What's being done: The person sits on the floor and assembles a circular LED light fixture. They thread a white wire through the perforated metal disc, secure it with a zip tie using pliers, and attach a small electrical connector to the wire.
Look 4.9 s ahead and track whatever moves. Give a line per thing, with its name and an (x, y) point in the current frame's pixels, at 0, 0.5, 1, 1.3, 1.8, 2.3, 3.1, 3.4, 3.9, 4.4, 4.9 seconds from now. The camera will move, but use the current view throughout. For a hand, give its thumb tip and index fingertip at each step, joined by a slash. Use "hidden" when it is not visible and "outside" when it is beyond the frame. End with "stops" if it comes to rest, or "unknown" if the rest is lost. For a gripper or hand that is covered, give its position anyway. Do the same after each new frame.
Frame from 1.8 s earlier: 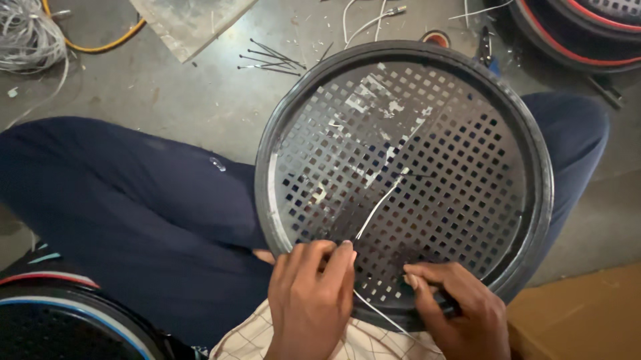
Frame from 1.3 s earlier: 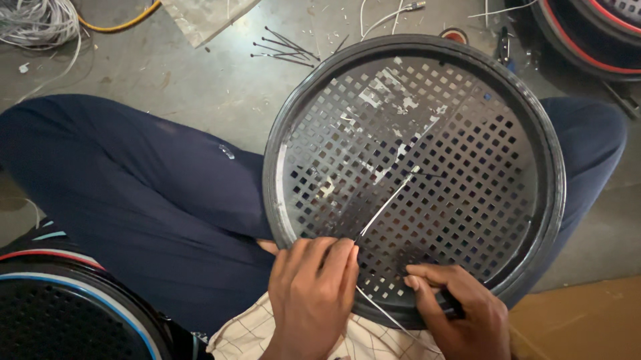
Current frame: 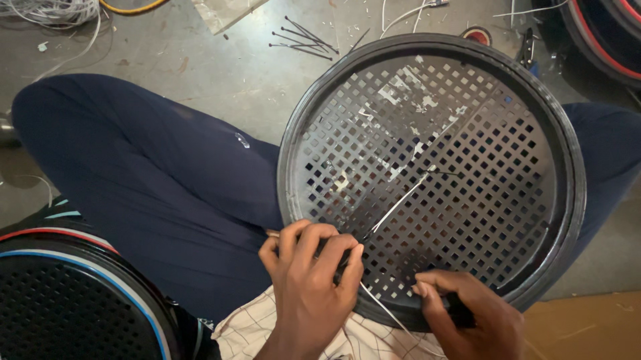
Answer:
round black perforated disc: (431, 182) (431, 182) (431, 183) (431, 184) (429, 186) (431, 186) (430, 182) (434, 182) (425, 190) (395, 195) (371, 206)
white wire with connector: (374, 231) (375, 231) (374, 230) (372, 230) (371, 233) (371, 233) (371, 233) (371, 233) (364, 235) (356, 229) (361, 225)
black zip tie: (409, 282) (398, 273) (408, 280) (407, 281) (407, 279) (398, 272) (395, 270) (383, 260) (359, 249) (351, 238) (355, 236)
left hand: (360, 252)/(353, 245) (365, 253)/(356, 247) (364, 251)/(354, 240) (362, 252)/(354, 240) (341, 250)/(330, 230) (319, 248)/(304, 235) (324, 261)/(311, 214) (295, 240)/(282, 235) (338, 235)/(336, 230) (345, 242)/(344, 231) (344, 240)/(345, 229)
right hand: (426, 289)/(426, 279) (415, 282)/(415, 268) (428, 288)/(428, 274) (424, 290)/(425, 278) (428, 285)/(428, 274) (416, 280)/(414, 267) (415, 281)/(410, 266) (395, 269)/(398, 257) (372, 265)/(376, 248) (362, 239)/(361, 229) (365, 234)/(374, 232)

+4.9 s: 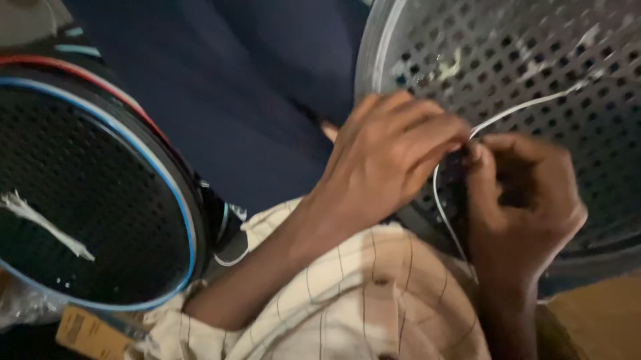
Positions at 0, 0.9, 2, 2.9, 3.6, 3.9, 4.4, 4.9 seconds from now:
round black perforated disc: (511, 105) (511, 111) (548, 107) (588, 69) (591, 72) (590, 71) (583, 76) (576, 82)
left hand: (454, 147)/(460, 132) (451, 151)/(465, 130) (476, 159)/(475, 142) (457, 150)/(459, 131) (457, 150)/(454, 136) (456, 148)/(455, 133) (452, 152)/(456, 129) (429, 156)/(448, 120)
right hand: (478, 145)/(494, 145) (481, 146)/(493, 140) (481, 155)/(483, 152) (526, 140)/(533, 120) (490, 160)/(483, 136) (549, 149)/(544, 121) (453, 188)/(482, 150) (486, 157)/(497, 153)

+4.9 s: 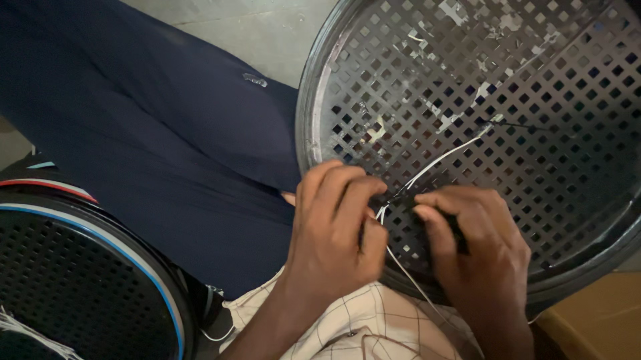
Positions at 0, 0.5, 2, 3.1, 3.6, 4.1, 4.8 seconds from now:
round black perforated disc: (476, 135) (474, 139) (494, 134) (494, 120) stops
blue-handled cutting pliers: hidden hidden outside outside (550, 100) (428, 250) (416, 247)
black zip tie: (399, 201) (405, 198) hidden (396, 191) stops
left hand: (370, 215)/(377, 183) (331, 205)/(356, 179) (391, 217)/(386, 200) (383, 193)/(380, 184) (385, 202)/(385, 193) (386, 196)/(385, 187) (387, 196)/(385, 189)
right hand: (422, 206)/(431, 202) (439, 196)/(440, 193) (435, 217)/(436, 208) (624, 2)/outside outside (459, 275)/(438, 245) (425, 249)/(414, 253)

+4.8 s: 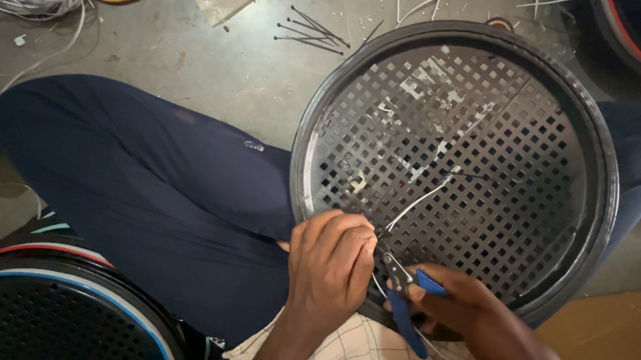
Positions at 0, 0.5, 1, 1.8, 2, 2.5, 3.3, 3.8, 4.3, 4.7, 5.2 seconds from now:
round black perforated disc: (454, 180) (458, 179) (460, 181) (453, 192) (454, 200) (449, 181) (444, 190) (441, 197) (436, 190) (453, 192) (464, 187)
white wire with connector: (388, 229) (389, 229) (392, 231) (391, 241) (391, 246) (389, 246) (385, 245) (388, 243) (395, 245) (397, 245) (400, 242)
blue-handled cutting pliers: (404, 285) (407, 285) (426, 288) (483, 242) (498, 229) (539, 196) stops
black zip tie: hidden hidden hidden hidden hidden (303, 25) (303, 25) (283, 30) (385, 115) (516, 225) (441, 282)
left hand: (373, 242)/(371, 236) (371, 240)/(369, 231) (363, 237)/(365, 233) (383, 262)/(370, 254) (382, 265)/(372, 261) (377, 261)/(369, 256) (377, 266)/(367, 261) (375, 265)/(366, 257) (383, 266)/(378, 266) (390, 268)/(376, 271) (390, 269)/(376, 274)
right hand: (412, 286)/(404, 290) (415, 281)/(399, 294) (442, 297)/(423, 283) (491, 137)/(521, 99) (366, 35)/(377, 17) (314, 190)/(323, 137) (306, 10)/(310, 3) outside outside (551, 229)/(556, 213) (467, 307)/(469, 297)

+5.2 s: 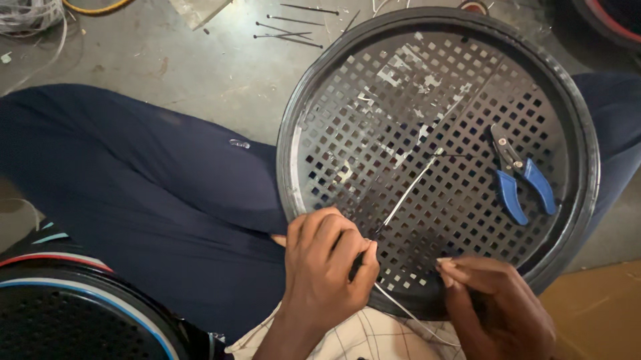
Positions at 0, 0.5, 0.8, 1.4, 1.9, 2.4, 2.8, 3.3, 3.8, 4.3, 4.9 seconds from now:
white wire with connector: (385, 224) (388, 224) (378, 217) (378, 217) (378, 217) (378, 217) (378, 217) (376, 214) (382, 218) (391, 225) (390, 226)
black zip tie: (425, 258) (418, 256) (412, 256) (406, 256) (407, 256) (409, 262) (403, 257) (399, 255) (398, 250) (391, 231) (391, 231)
left hand: (374, 248)/(361, 253) (377, 246)/(365, 248) (319, 249)/(293, 243) (338, 259)/(329, 217) (344, 256)/(342, 220) (335, 258)/(340, 218) (339, 249)/(336, 217) (352, 243)/(356, 212) (370, 236)/(366, 226) (383, 238)/(380, 219) (378, 239)/(382, 225)
right hand: (452, 279)/(452, 270) (445, 277)/(445, 268) (441, 277)/(438, 268) (439, 280)/(442, 273) (439, 285)/(436, 274) (435, 283)/(430, 276) (423, 274)/(421, 267) (417, 273)/(417, 268) (413, 268)/(409, 253) (404, 244)/(410, 227) (399, 242)/(404, 229)

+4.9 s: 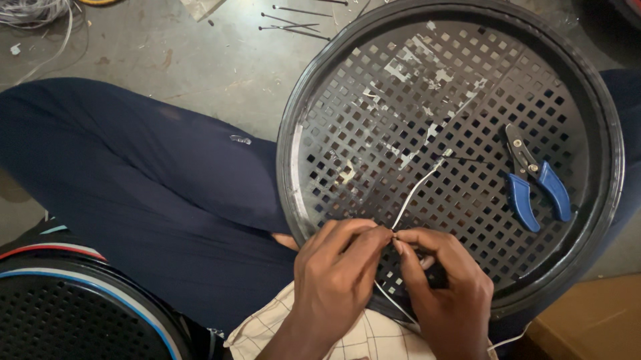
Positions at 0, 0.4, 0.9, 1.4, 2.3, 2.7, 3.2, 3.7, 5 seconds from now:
black zip tie: (393, 237) (393, 238) (388, 239) (394, 251) (401, 250) (400, 249) (398, 250) (386, 243) (382, 241)
left hand: (378, 245)/(384, 230) (379, 242)/(382, 228) (379, 241)/(376, 229) (383, 255)/(383, 239) (381, 250)/(374, 240) (379, 249)/(372, 238) (379, 250)/(371, 242) (378, 250)/(370, 244) (363, 262)/(352, 260)
right hand: (403, 247)/(408, 233) (403, 248)/(407, 234) (401, 251)/(399, 237) (405, 258)/(414, 253) (443, 240)/(419, 207) (438, 219)/(423, 193) (425, 217)/(415, 198) (403, 260)/(397, 238) (401, 245)/(396, 236)

